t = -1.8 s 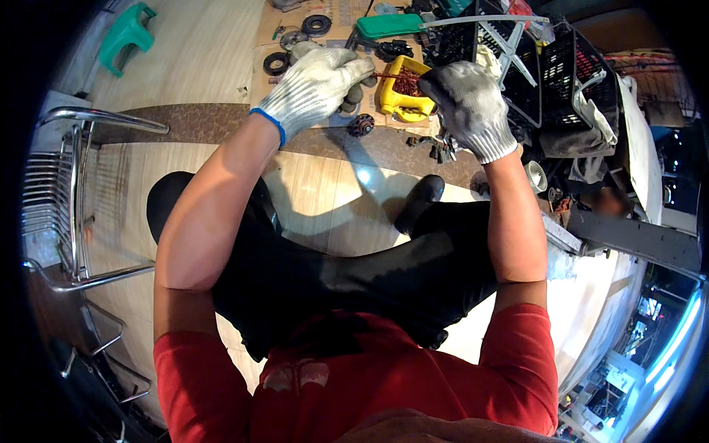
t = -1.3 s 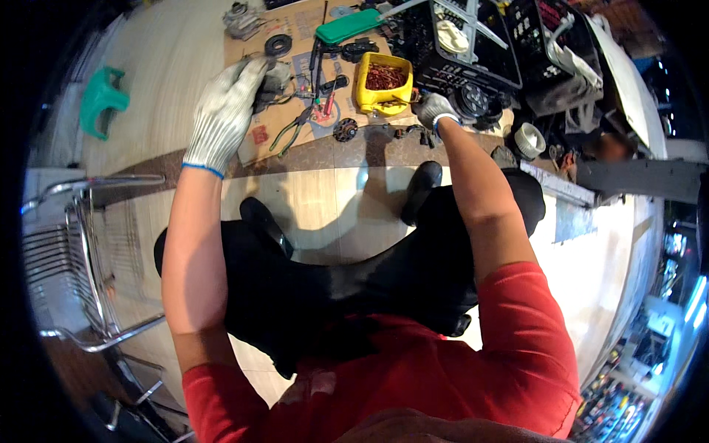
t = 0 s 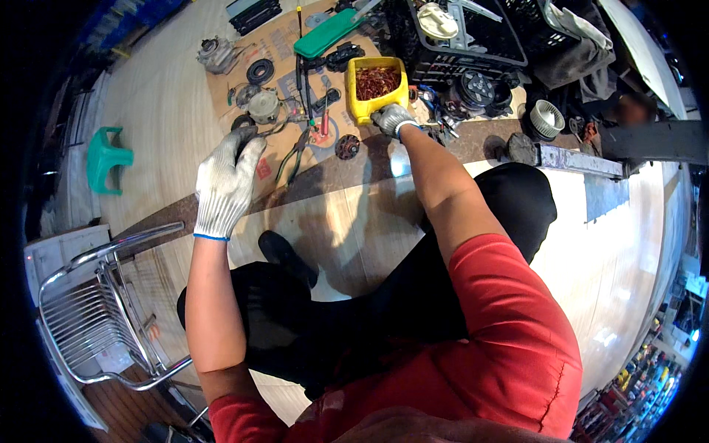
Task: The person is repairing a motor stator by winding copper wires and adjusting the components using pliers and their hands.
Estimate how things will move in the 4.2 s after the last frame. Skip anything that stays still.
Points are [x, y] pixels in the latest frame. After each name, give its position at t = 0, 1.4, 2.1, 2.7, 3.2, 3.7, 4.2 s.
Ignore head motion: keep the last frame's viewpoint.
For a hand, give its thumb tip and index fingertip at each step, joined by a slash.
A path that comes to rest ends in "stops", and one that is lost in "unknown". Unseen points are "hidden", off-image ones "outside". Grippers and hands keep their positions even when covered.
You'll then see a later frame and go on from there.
round motor armature with copper windings: [348, 146] [341, 151] [276, 82] [316, 154] [313, 152] [302, 170] [264, 166]
left hand: [256, 140]/[247, 131] [250, 128]/[235, 121] [211, 102]/[237, 87] [273, 157]/[291, 136] [268, 155]/[295, 137] [261, 149]/[300, 134] [206, 164]/[268, 124]
right hand: [372, 116]/[378, 115] [340, 151]/[348, 150] [288, 105]/[276, 89] [339, 152]/[317, 132] [329, 168]/[322, 147] [319, 187]/[336, 155] [334, 153]/[338, 120]

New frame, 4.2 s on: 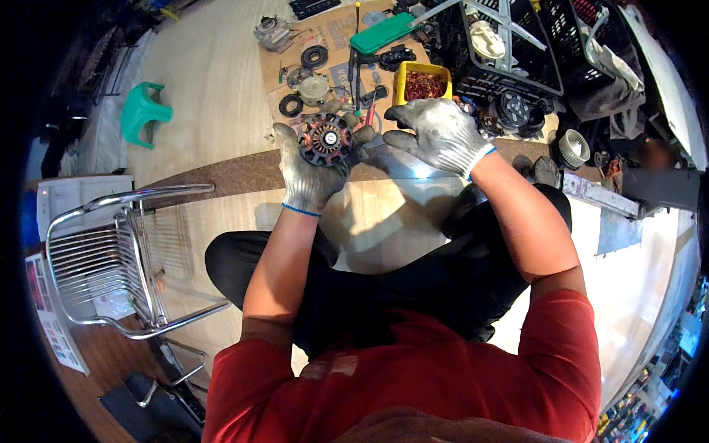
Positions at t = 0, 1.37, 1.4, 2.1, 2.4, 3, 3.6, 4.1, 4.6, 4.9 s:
round motor armature with copper windings: [326, 140] [325, 133] [325, 134] [323, 128] [322, 128] [320, 127] [313, 128] [301, 129] stops
left hand: [271, 126]/[336, 104] [283, 125]/[325, 107] [283, 125]/[326, 107] [283, 124]/[319, 105] [283, 125]/[319, 105] [282, 124]/[317, 104] [271, 125]/[315, 106] [259, 124]/[297, 111] stops
right hand: [391, 141]/[398, 115] [395, 155]/[405, 148] [395, 155]/[405, 148] [395, 159]/[405, 150] [392, 165]/[404, 151] [391, 167]/[406, 153] [391, 168]/[406, 155] [401, 166]/[404, 157] stops

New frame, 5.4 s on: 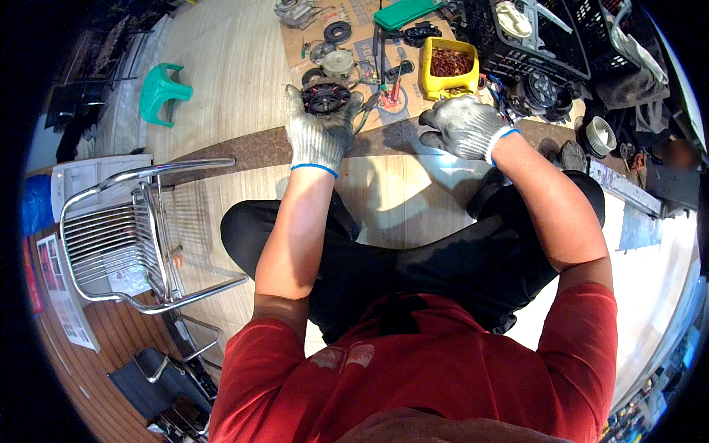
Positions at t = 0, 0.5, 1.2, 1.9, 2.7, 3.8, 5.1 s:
round motor armature with copper windings: [326, 99] [325, 99] [334, 88] [344, 110] [345, 106] [350, 102] [372, 121]
left hand: [282, 92]/[319, 80] [283, 93]/[321, 80] [287, 86]/[339, 69] [284, 83]/[350, 61] [286, 80]/[346, 64] [302, 80]/[355, 68] [321, 77]/[379, 80]
right hand: [431, 136]/[438, 128] [430, 138]/[437, 128] [427, 141]/[435, 130] [430, 142]/[436, 130] [434, 145]/[437, 132] [437, 147]/[441, 133] [425, 118]/[421, 103]

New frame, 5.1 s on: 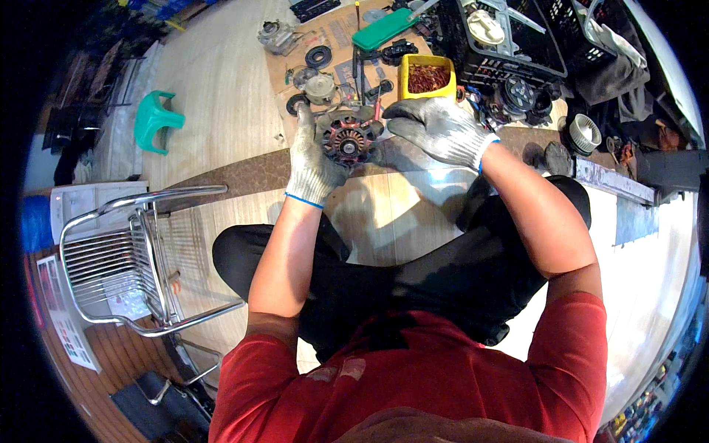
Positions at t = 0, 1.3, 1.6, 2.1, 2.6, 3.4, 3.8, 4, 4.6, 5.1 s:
round motor armature with copper windings: [348, 142] [331, 117] [333, 117] [336, 119] [331, 117] [308, 133] [358, 155] [360, 148] [359, 132] [360, 128]
left hand: [297, 104]/[353, 102] [301, 114]/[340, 102] [300, 113]/[339, 100] [303, 115]/[342, 104] [297, 117]/[342, 106] [300, 122]/[329, 123] [352, 138]/[398, 155] [351, 135]/[406, 156] [354, 134]/[399, 157] [354, 137]/[399, 152]
right hand: [396, 135]/[392, 120] [381, 136]/[372, 120] [383, 129]/[377, 125] [379, 130]/[376, 127] [380, 144]/[375, 131] [386, 116]/[377, 91] [386, 145]/[368, 130] [379, 131]/[370, 114] [373, 115]/[365, 110] [385, 110]/[374, 104]

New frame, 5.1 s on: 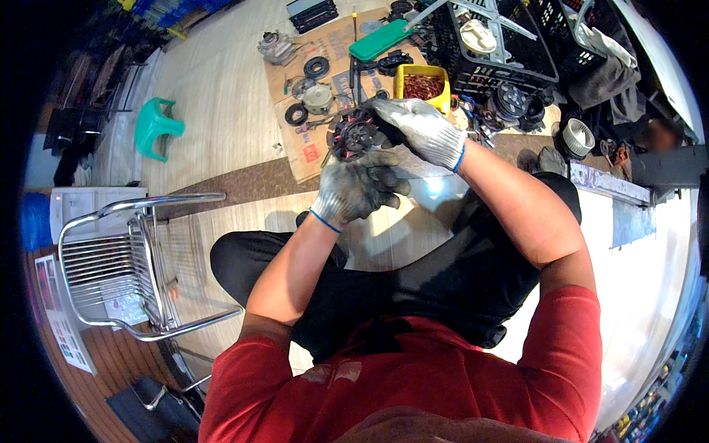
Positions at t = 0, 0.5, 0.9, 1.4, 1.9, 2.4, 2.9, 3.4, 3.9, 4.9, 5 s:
round motor armature with copper windings: [354, 134] [344, 135] [345, 136] [347, 138] [353, 135] [356, 129] [355, 130] [354, 131] [279, 106] [218, 132] [213, 135]
left hand: [349, 144]/[393, 157] [342, 140]/[379, 158] [344, 142]/[381, 156] [340, 138]/[385, 157] [342, 136]/[388, 150] [322, 126]/[365, 121] [325, 123]/[360, 120] [324, 124]/[359, 121] [241, 111]/[278, 93] [182, 144]/[212, 114] [183, 144]/[210, 122]
right hand: [379, 116]/[367, 111] [382, 122]/[360, 105] [382, 124]/[360, 106] [385, 130]/[365, 109] [381, 121]/[365, 109] [380, 113]/[369, 106] [390, 129]/[371, 116] [387, 127]/[371, 119] [408, 72]/[410, 68] [350, 171]/[357, 171] [349, 176]/[355, 175]

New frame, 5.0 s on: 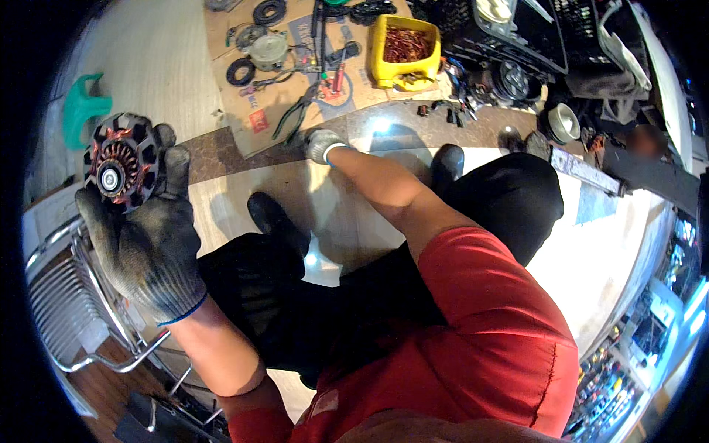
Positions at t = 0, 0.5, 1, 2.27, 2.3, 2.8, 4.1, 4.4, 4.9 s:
round motor armature with copper windings: [122, 163] [154, 155] [156, 134] [207, 82] [215, 77] [233, 81] [269, 90] [274, 89] [251, 88]
yellow-handled pliers: [413, 81] [413, 81] hidden [263, 251] [272, 249] [330, 230] [365, 272] [374, 259] [352, 236]
left hand: [82, 202]/[115, 138] [103, 194]/[140, 126] [111, 172]/[153, 108] [139, 112]/[214, 51] [146, 108]/[220, 49] [155, 100]/[238, 41] [193, 82]/[254, 47] [207, 79]/[253, 49] [176, 89]/[244, 49]
right hand: [307, 144]/[314, 142] [433, 69]/[443, 78] [403, 75]/[408, 77] [287, 216]/[287, 183] [293, 214]/[296, 189] [321, 212]/[323, 202] [344, 146]/[321, 180] [347, 145]/[334, 185] [328, 183]/[339, 187]

